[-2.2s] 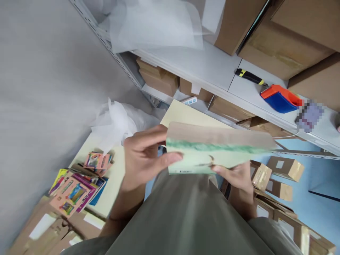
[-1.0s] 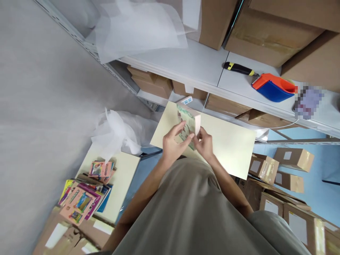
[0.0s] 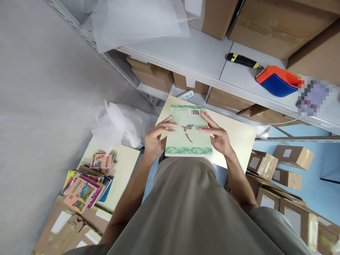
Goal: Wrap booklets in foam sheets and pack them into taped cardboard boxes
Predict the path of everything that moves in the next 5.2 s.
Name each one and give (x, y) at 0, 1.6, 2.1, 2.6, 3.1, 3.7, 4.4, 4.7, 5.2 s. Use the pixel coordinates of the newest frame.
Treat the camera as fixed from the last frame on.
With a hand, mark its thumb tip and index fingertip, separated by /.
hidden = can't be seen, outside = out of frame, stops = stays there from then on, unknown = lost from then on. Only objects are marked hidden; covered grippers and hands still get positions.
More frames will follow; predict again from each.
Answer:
green booklet: (189, 131) (177, 119) (173, 115) stops
white foam sheet: hidden hidden hidden (107, 11) (117, 12) (123, 25) (131, 24) (133, 26) (146, 31)
left hand: (179, 136)/(175, 134) (163, 115)/(167, 112) (158, 107)/(159, 102) (110, 49)/(111, 42) (99, 42)/(109, 32) (95, 54)/(106, 47) (97, 46)/(108, 44) (97, 47)/(106, 44) (93, 41)/(103, 40)
right hand: (201, 134)/(197, 130) (176, 115)/(180, 114) (173, 111)/(177, 109) (125, 42)/(127, 41) (132, 47)/(131, 45) (136, 46)/(138, 45) (134, 50)/(134, 47) (136, 50)/(133, 44) (139, 38)/(140, 33)

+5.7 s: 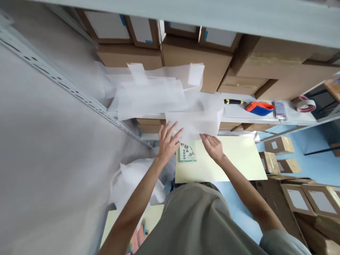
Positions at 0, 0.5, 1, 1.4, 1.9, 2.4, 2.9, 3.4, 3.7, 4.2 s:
green booklet: (188, 152) (188, 152) (188, 152) (188, 152) (188, 152) (187, 149) (189, 149) (219, 156) (231, 157) (230, 159)
white foam sheet: (192, 126) (222, 148) (228, 156) (229, 157) (228, 160) (230, 158) stops
left hand: (178, 138)/(182, 130) (202, 156)/(207, 157) (214, 165)/(215, 164) (223, 167)/(217, 157) (222, 165)/(220, 156) (186, 156)/(181, 152) (188, 149)/(185, 153) (219, 158)/(215, 160) (212, 148)/(206, 147) (213, 151)/(211, 150)
right hand: (205, 140)/(199, 135) (232, 157)/(229, 157) (240, 166)/(236, 166) (230, 166)/(230, 160) (225, 164)/(226, 157) (208, 162)/(206, 154) (196, 158)/(195, 154) (223, 152)/(218, 152) (235, 153)/(230, 153) (235, 157)/(229, 157)

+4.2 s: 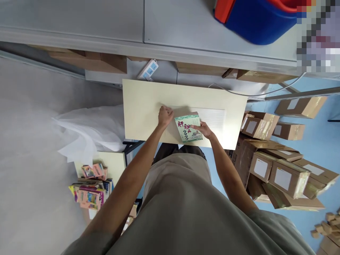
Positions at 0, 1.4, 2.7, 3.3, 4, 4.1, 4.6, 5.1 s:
green booklet: (189, 127) (189, 138) (177, 127) (182, 129) (187, 122) stops
white foam sheet: (199, 120) (201, 127) (168, 120) (171, 119) (174, 121) (174, 121) (178, 120) (179, 120)
left hand: (173, 112)/(171, 109) (180, 127)/(184, 123) (165, 120)/(167, 110) (173, 124)/(172, 114) (183, 124)/(180, 123) (182, 124)/(180, 122) (184, 122)/(182, 121) (182, 122)/(182, 120)
right hand: (192, 127)/(189, 123) (188, 136)/(187, 134) (175, 130)/(178, 126) (182, 129)/(184, 127) (201, 122)/(200, 121) (203, 122)/(205, 121) (206, 124)/(206, 128) (200, 125)/(199, 125)

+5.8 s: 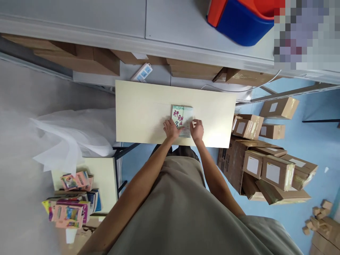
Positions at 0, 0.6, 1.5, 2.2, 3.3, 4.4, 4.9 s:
green booklet: (182, 120) (179, 119) (162, 122) (158, 124) (130, 121) (128, 103) (129, 108)
white foam sheet: (178, 123) (183, 121) (162, 122) (158, 124) (129, 120) (128, 103) (129, 108)
left hand: (183, 125)/(173, 118) (180, 129)/(183, 126) (163, 136)/(162, 135) (151, 130)/(150, 133) (128, 125)/(133, 109) (118, 108)/(115, 103) (121, 163)/(120, 153)
right hand: (190, 122)/(190, 121) (185, 115)/(189, 119) (166, 114)/(161, 108) (152, 113)/(149, 100) (130, 127)/(132, 122) (137, 106)/(142, 103) (143, 148)/(148, 143)

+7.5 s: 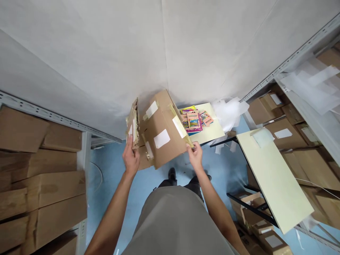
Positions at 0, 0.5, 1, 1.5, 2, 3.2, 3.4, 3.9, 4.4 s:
large labeled cardboard box: (164, 131) (241, 153) (270, 171) (295, 172) (305, 170) (300, 177) (296, 180) (266, 177) (293, 173)
small flattened cardboard box: (133, 127) (159, 140) (218, 147) hidden hidden hidden hidden hidden hidden
left hand: (138, 149)/(131, 135) (180, 148)/(177, 137) (265, 136)/(258, 131) (299, 145)/(293, 141) (297, 141)/(294, 140) outside outside (293, 162)/(277, 159) (309, 146)/(299, 148)
right hand: (187, 144)/(189, 148) (302, 183)/(295, 182) outside outside outside outside outside (308, 224)/(306, 208) outside

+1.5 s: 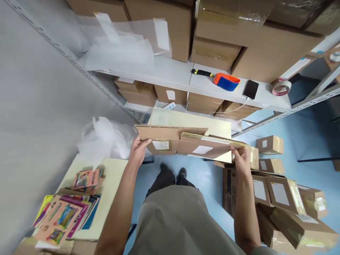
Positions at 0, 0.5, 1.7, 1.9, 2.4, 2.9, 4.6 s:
large labeled cardboard box: (189, 142) (195, 126) (200, 132) (199, 138) (193, 149) (197, 129) (196, 126)
left hand: (151, 138)/(149, 134) (163, 116)/(163, 115) (206, 106)/(208, 99) (209, 107)/(210, 104) (181, 133)/(176, 139) (171, 112)/(171, 118) (179, 110)/(177, 111)
right hand: (231, 146)/(232, 145) (227, 129)/(232, 127) (256, 87)/(257, 82) (254, 85)/(254, 81) (232, 152)/(224, 141) (238, 130)/(237, 133) (219, 121)/(219, 120)

